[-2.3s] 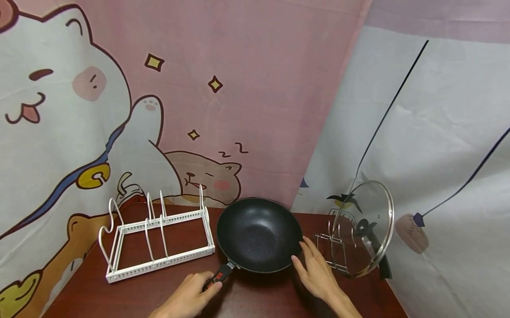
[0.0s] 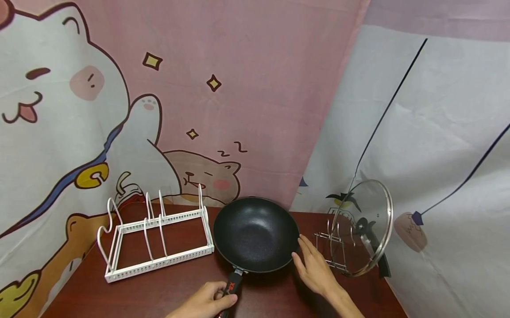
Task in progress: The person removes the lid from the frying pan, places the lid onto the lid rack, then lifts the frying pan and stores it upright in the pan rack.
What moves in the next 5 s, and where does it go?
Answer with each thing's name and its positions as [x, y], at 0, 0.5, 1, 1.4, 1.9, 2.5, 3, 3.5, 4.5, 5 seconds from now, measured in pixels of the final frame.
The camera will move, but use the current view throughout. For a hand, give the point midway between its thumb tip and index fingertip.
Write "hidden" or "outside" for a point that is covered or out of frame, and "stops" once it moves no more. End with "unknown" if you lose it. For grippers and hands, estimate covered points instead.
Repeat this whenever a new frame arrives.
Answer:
left hand: [239, 302] [244, 303] [248, 303] [251, 305] [256, 304] [260, 305] [263, 304] [263, 304] [260, 296] [258, 287]
right hand: [301, 246] [301, 244] [301, 243] [301, 240] [301, 238] [301, 235] [301, 234] [299, 234] [282, 257] [276, 276]

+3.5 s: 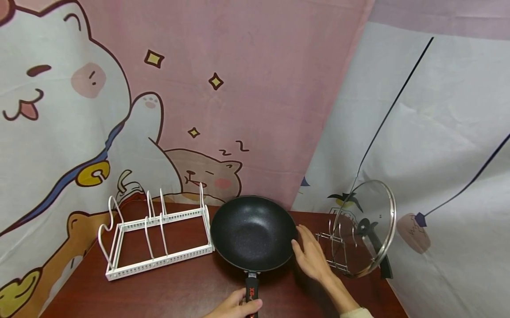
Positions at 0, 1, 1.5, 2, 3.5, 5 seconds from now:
left hand: [264, 305] [261, 296] [259, 287] [258, 282] [267, 282] [268, 278]
right hand: [300, 234] [283, 257] [277, 276] [271, 290] [246, 311] [245, 311]

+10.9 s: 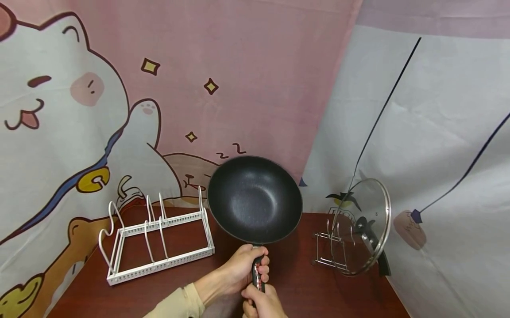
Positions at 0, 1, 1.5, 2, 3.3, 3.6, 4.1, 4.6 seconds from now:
black frying pan: [255, 202] [243, 188] [231, 183] [219, 178] [191, 173] [184, 173] [167, 174] [157, 175]
left hand: [273, 253] [263, 242] [253, 238] [245, 236] [225, 233] [220, 233] [210, 236] [201, 236]
right hand: [253, 299] [247, 290] [240, 288] [231, 284] [214, 282] [209, 284] [202, 285] [193, 290]

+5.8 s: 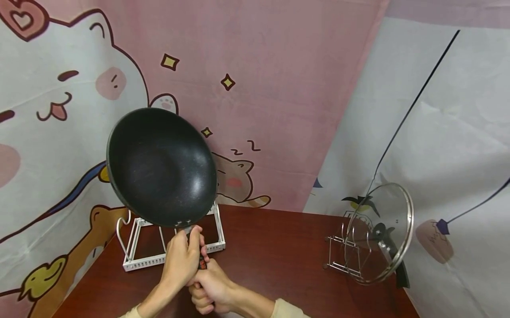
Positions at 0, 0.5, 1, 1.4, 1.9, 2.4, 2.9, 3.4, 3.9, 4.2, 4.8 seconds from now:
black frying pan: [163, 170] [165, 171] [170, 171] [174, 173] [179, 176] [182, 180] [186, 183] [187, 187] [188, 189] [188, 191] [189, 194]
left hand: [206, 235] [208, 237] [211, 238] [214, 240] [215, 240] [217, 241] [219, 243] [220, 245] [221, 247] stops
right hand: [199, 287] [204, 290] [208, 289] [211, 289] [213, 289] [216, 288] [219, 288] [220, 289] stops

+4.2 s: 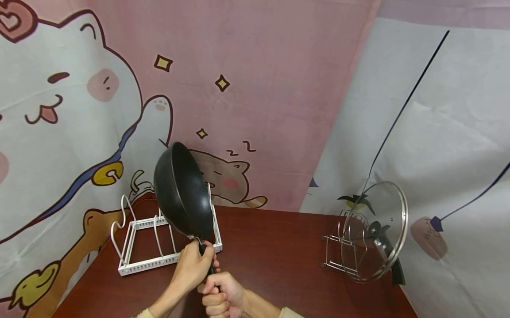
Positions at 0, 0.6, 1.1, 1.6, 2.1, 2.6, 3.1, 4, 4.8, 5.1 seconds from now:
black frying pan: [183, 193] [185, 196] [186, 199] [186, 200] [187, 202] [189, 206] stops
left hand: [218, 251] [219, 252] [221, 255] [223, 257] stops
right hand: [219, 293] [219, 295] [222, 295] [224, 295] [225, 295] [225, 298] [226, 300] [226, 302] [219, 300] [216, 301]

